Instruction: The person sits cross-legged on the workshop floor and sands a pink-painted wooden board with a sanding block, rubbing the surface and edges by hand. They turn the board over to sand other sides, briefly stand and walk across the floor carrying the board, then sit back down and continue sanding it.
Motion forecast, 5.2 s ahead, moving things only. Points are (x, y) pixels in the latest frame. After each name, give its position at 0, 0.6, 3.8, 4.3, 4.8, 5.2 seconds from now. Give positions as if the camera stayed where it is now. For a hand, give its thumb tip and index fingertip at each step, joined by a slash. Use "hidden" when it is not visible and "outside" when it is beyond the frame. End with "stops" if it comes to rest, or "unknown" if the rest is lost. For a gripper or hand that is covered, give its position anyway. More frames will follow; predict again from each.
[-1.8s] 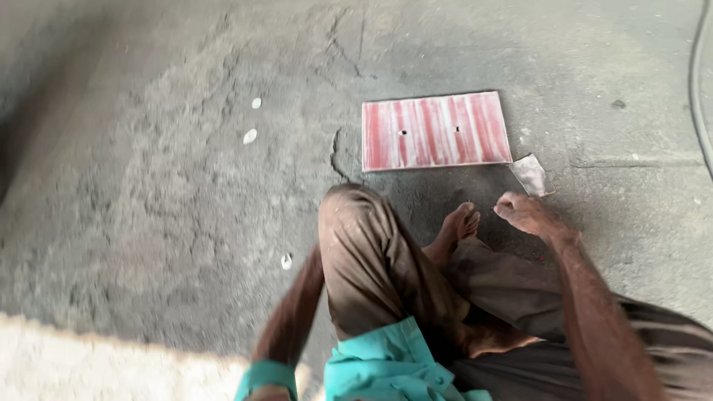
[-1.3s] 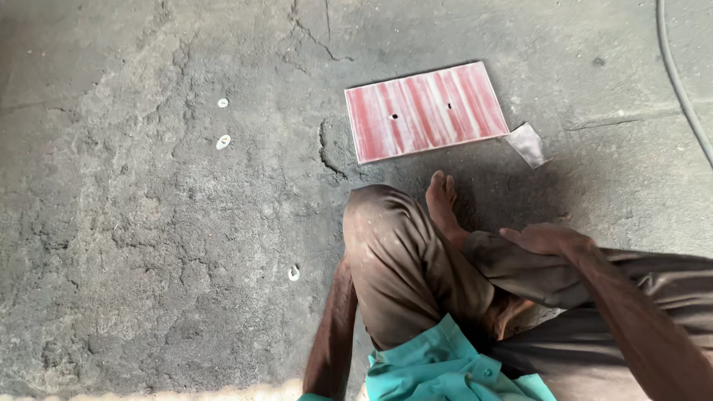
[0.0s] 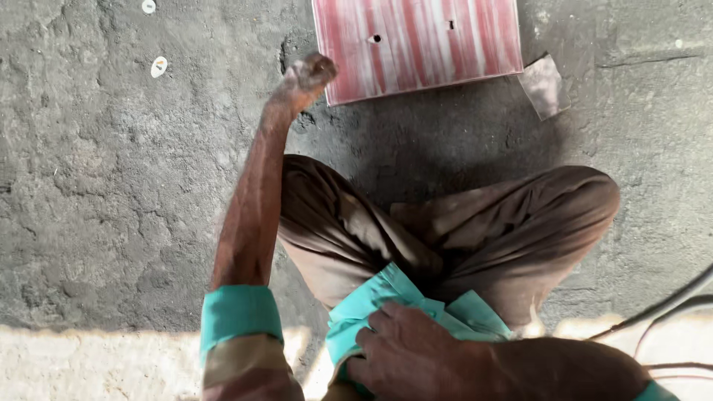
pink-painted board: (418, 42) (418, 42) (421, 85) (416, 81) (412, 67) (421, 53)
left hand: (347, 47)/(354, 35) (349, 62)/(343, 59) (366, 124)/(334, 78) (366, 118)/(334, 69) (366, 112)/(324, 50) (353, 32)/(341, 31)
right hand: (376, 384)/(375, 366) (339, 400)/(345, 383) unknown

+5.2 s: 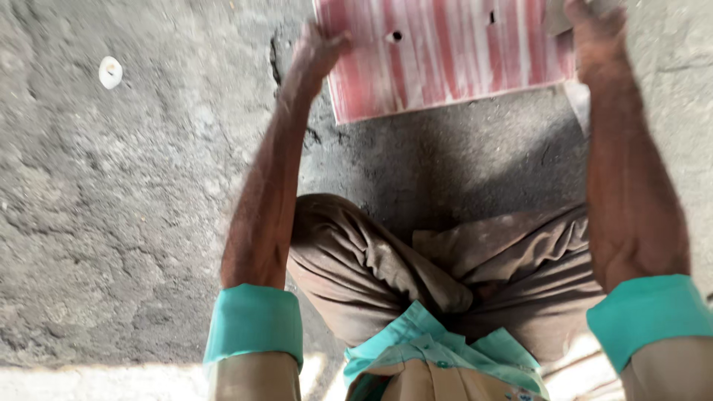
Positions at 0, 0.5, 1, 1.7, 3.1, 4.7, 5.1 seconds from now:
pink-painted board: (448, 45) (454, 31) (518, 148) (462, 233) (499, 202) hidden hidden
flat beige scraper card: (559, 16) (588, 55) (682, 161) (576, 188) (685, 259) hidden hidden
left hand: (363, 17)/(344, 10) outside (510, 181)/(513, 117) (425, 322)/(449, 312) (464, 246)/(452, 206) unknown
right hand: (566, 7)/(596, 9) (567, 51)/(562, 32) (664, 161)/(663, 131) (597, 208)/(582, 202) (700, 267)/(688, 256) outside (512, 344)/(498, 289)

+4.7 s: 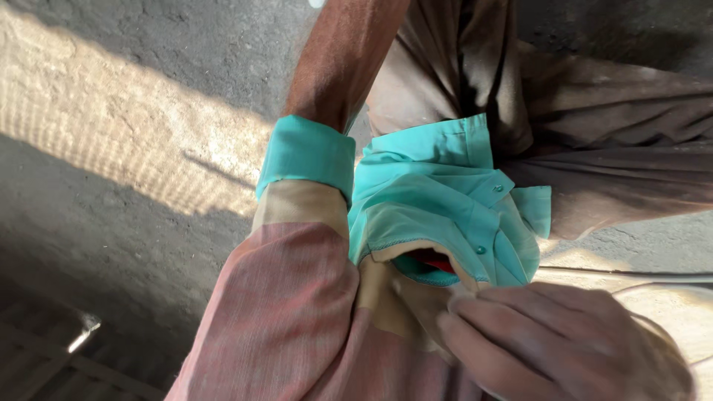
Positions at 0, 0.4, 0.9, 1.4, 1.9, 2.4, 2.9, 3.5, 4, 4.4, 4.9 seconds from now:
right hand: (467, 362)/(450, 317) (590, 155)/(609, 100) outside outside outside unknown

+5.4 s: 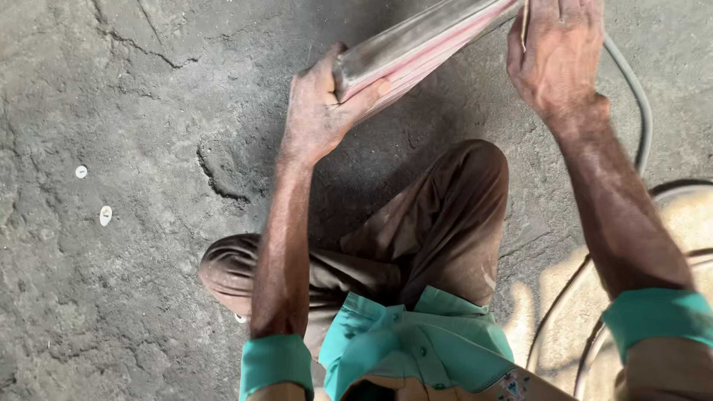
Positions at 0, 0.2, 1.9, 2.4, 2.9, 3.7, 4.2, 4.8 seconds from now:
pink-painted board: (429, 47) (463, 31) (353, 106) (345, 118) (376, 62) (350, 83) (387, 62) (403, 57)
grey-white sanding pad: (526, 25) hidden hidden (314, 103) (245, 99) hidden hidden hidden
left hand: (387, 80)/(354, 38) (384, 81)/(349, 44) (344, 90)/(333, 75) (346, 86)/(333, 81) (313, 86)/(300, 57) (307, 89)/(295, 62) (328, 82)/(315, 64) (334, 87)/(328, 71)
right hand: (458, 62)/outside (393, 128)/(407, 54) (336, 137)/(341, 53) (351, 155)/(334, 78) (401, 166)/(322, 59) unknown

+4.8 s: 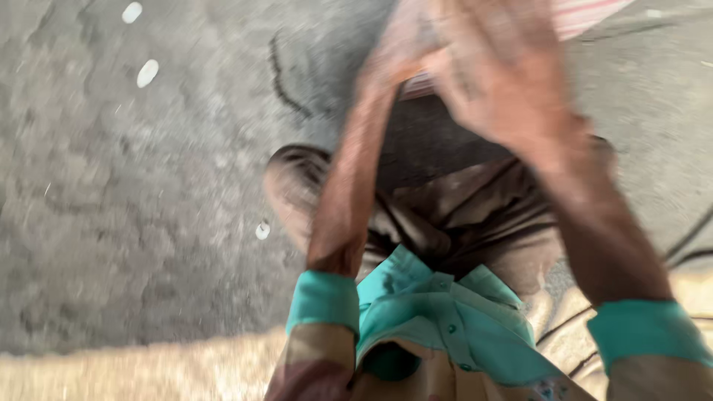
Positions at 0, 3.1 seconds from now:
pink-painted board: (574, 16) (478, 46)
left hand: (479, 20)/(470, 1) (473, 23)/outside

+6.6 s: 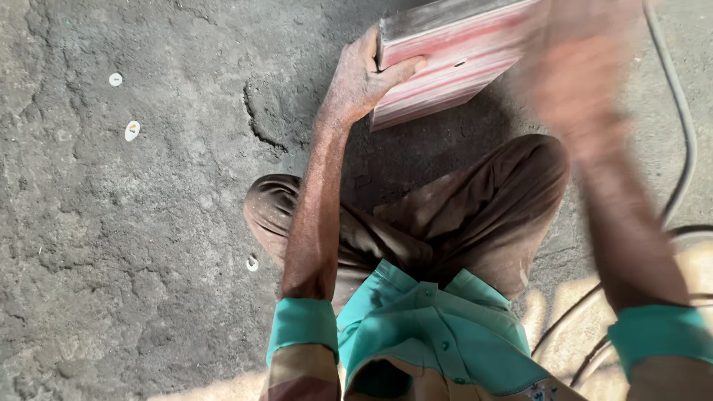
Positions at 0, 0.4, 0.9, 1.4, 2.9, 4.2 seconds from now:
left hand: (419, 66)/(397, 36) (418, 76)/(398, 34) (420, 75)/(400, 38) (417, 81)/(396, 56) (403, 60)/(387, 20) (408, 56)/outside

